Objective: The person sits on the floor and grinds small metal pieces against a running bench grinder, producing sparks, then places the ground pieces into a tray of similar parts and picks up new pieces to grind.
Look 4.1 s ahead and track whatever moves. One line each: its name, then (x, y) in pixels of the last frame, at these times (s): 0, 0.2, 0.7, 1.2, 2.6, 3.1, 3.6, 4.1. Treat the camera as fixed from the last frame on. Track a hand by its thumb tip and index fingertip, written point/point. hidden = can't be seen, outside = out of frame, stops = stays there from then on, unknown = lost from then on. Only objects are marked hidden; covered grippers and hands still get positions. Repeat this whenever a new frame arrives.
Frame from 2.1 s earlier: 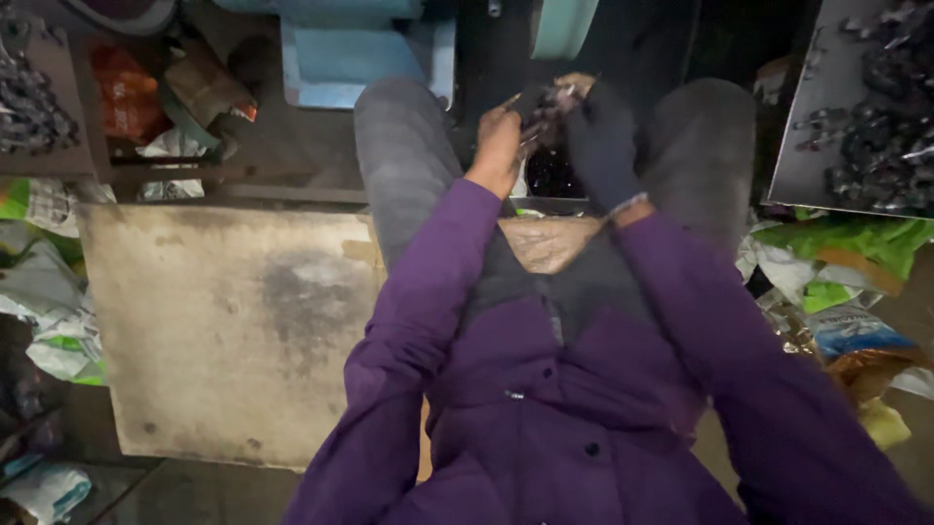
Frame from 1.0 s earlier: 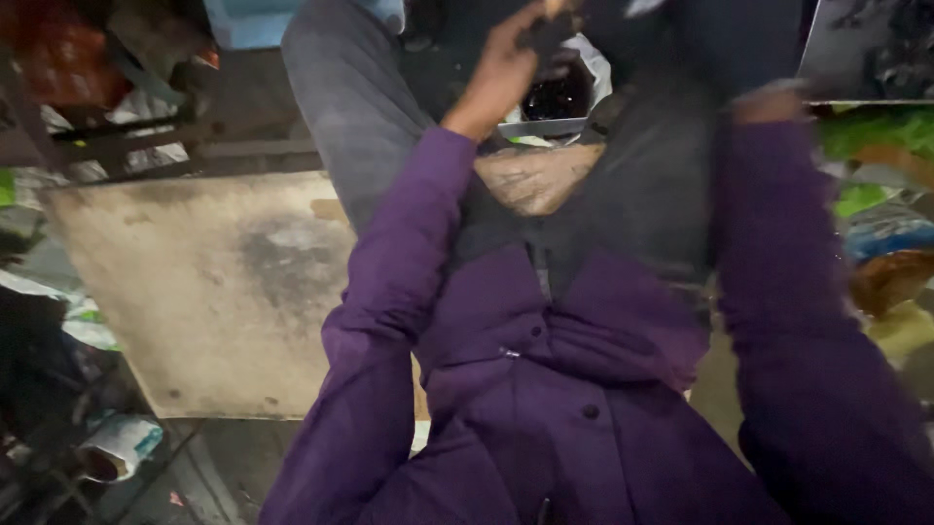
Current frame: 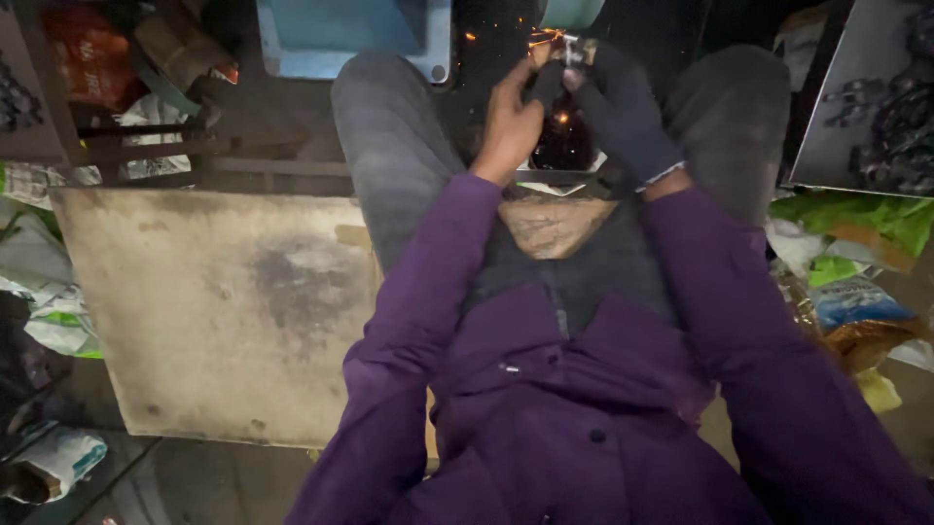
small metal piece: (574, 51) (567, 63) (570, 53) (587, 31) (601, 28) hidden hidden hidden
small metal piece: hidden hidden hidden hidden hidden hidden (551, 90) (566, 35)
left hand: (539, 97)/(546, 54) (547, 77)/(567, 54) (548, 82)/(566, 57) (565, 84)/(574, 43) (561, 82)/(579, 46) (603, 191)/(639, 164) (538, 81)/(544, 51) (533, 78)/(548, 61)
right hand: (569, 79)/(566, 66) (569, 83)/(558, 91) (573, 76)/(569, 76) (603, 33)/(587, 44) (622, 19)/(609, 18) (847, 61)/(877, 48) (570, 101)/(568, 92) (566, 59)/(555, 72)

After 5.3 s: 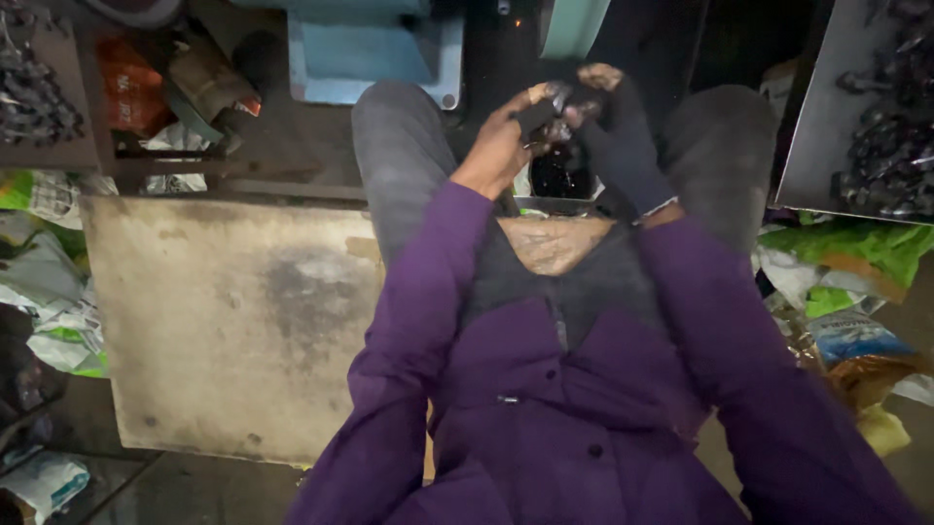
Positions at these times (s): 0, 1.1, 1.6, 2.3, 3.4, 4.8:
small metal piece: (569, 105) (564, 75) (582, 64) hidden hidden hidden
small metal piece: hidden hidden hidden hidden (564, 89) (590, 70)
left hand: (539, 113)/(551, 89) (542, 99)/(556, 89) (552, 108)/(566, 77) (570, 163)/(586, 137) (533, 130)/(538, 88) (574, 108)/(583, 73)
right hand: (569, 116)/(572, 99) (552, 100)/(551, 110) (596, 58)/(583, 63) (804, 71)/(801, 76) (560, 106)/(557, 93) (608, 71)/(590, 74)

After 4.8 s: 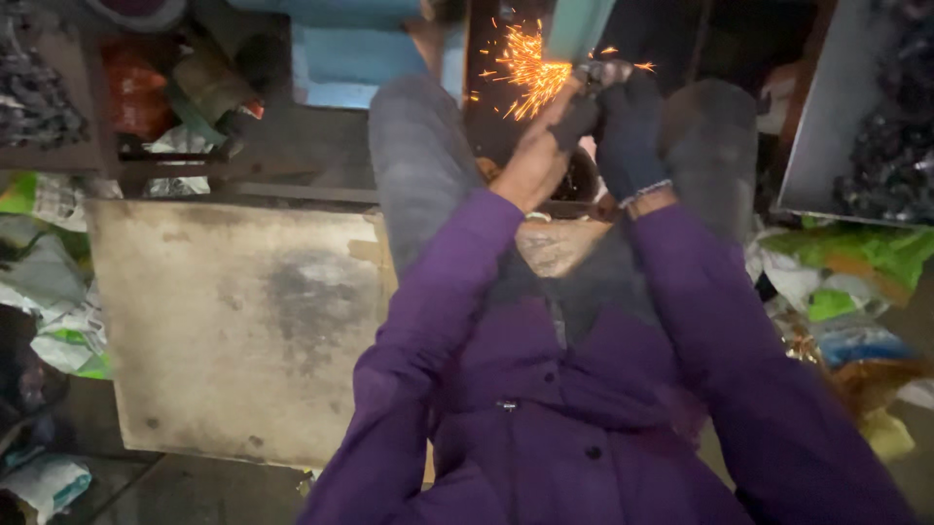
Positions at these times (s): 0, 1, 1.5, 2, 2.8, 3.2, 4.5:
small metal piece: (591, 73) (556, 120) (603, 93) hidden hidden hidden hidden
small metal piece: hidden hidden hidden hidden (563, 79) (571, 102) (574, 77)
left hand: (576, 112)/(585, 77) (540, 105)/(558, 99) (569, 140)/(589, 118) (596, 173)/(618, 139) (540, 112)/(555, 91) (544, 113)/(566, 88) (559, 104)/(572, 79)
right hand: (609, 75)/(591, 77) (550, 139)/(561, 134) (622, 71)/(609, 87) outside (568, 85)/(557, 98) (564, 118)/(559, 114) (585, 100)/(576, 112)

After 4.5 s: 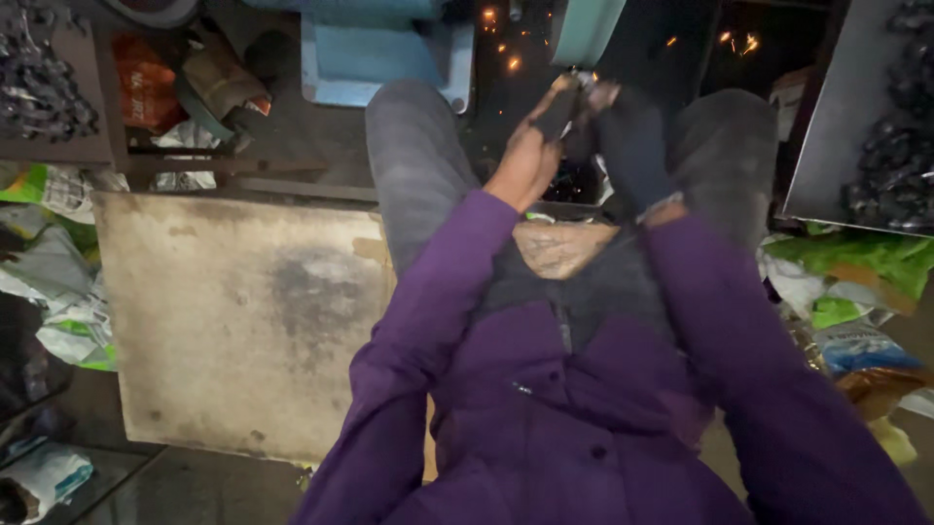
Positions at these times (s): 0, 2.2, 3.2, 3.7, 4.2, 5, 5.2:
small metal piece: hidden hidden (576, 101) (574, 92) (599, 75) (573, 87) (569, 113)
left hand: (567, 106)/(580, 82) (547, 118)/(557, 102) (563, 104)/(580, 95) (552, 120)/(564, 88) (580, 121)/(590, 80) (554, 99)/(571, 91) (543, 114)/(560, 94)
right hand: (593, 103)/(584, 115) (600, 116)/(611, 93) (579, 119)/(569, 123) (579, 114)/(578, 102) (613, 80)/(598, 83) (560, 115)/(555, 122) (574, 119)/(584, 105)

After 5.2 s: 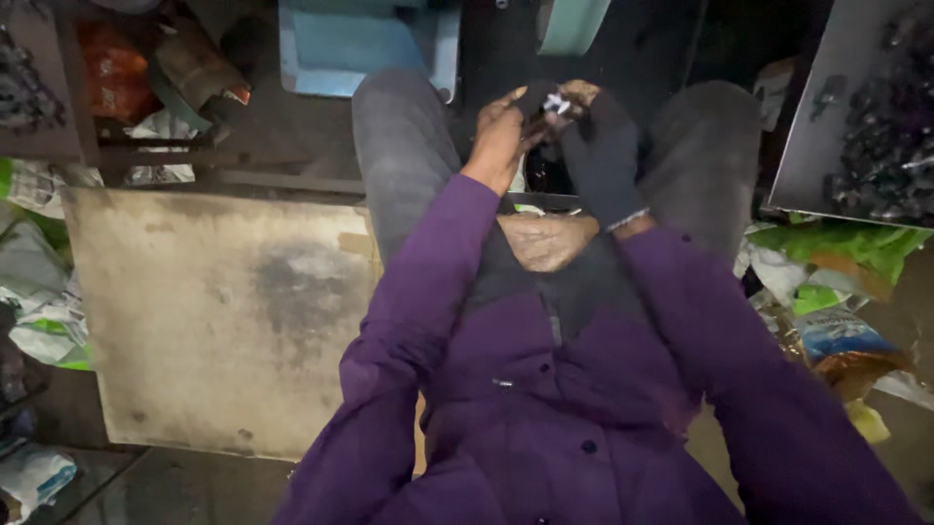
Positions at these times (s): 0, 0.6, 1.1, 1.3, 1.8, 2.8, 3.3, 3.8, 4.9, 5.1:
small metal piece: hidden hidden (562, 121) (551, 90) (565, 80) (550, 109) (567, 84) (557, 73) hidden hidden
left hand: (530, 105)/(547, 84) (560, 199)/(585, 177) (532, 121)/(541, 86) (531, 113)/(539, 85) (540, 117)/(552, 81) (525, 109)/(535, 80) (555, 113)/(562, 75) (540, 90)/(554, 82) (586, 174)/(609, 132) (539, 123)/(545, 90)
right hand: (561, 110)/(572, 96) (837, 74)/(874, 55) (560, 126)/(546, 123) (565, 109)/(554, 119) (565, 101)/(567, 82) (561, 110)/(554, 108) (568, 117)/(569, 102) (546, 107)/(544, 94) unknown

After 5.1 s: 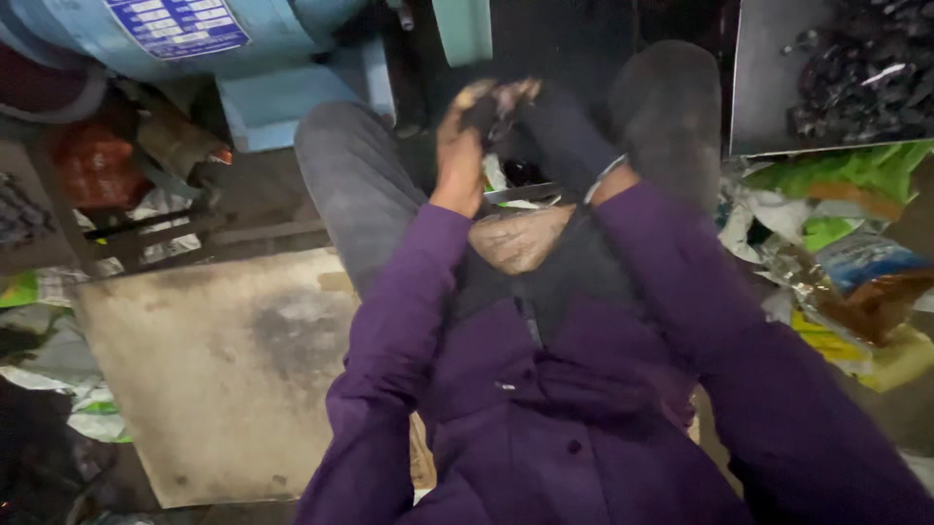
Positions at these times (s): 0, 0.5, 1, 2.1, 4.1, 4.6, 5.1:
small metal piece: (501, 99) (493, 67) (494, 88) (513, 60) hidden hidden hidden
small metal piece: hidden hidden hidden hidden hidden (486, 107) (504, 81)
left hand: (488, 124)/(486, 90) (479, 107)/(493, 87) (486, 91)/(500, 80) (508, 113)/(507, 68) (528, 155)/(532, 121) (471, 130)/(468, 88) (487, 131)/(491, 91)
right hand: (515, 89)/(510, 91) (491, 82)/(487, 95) (501, 108)/(496, 111) (529, 53)/(519, 70) outside (495, 128)/(487, 136) (502, 105)/(495, 93)

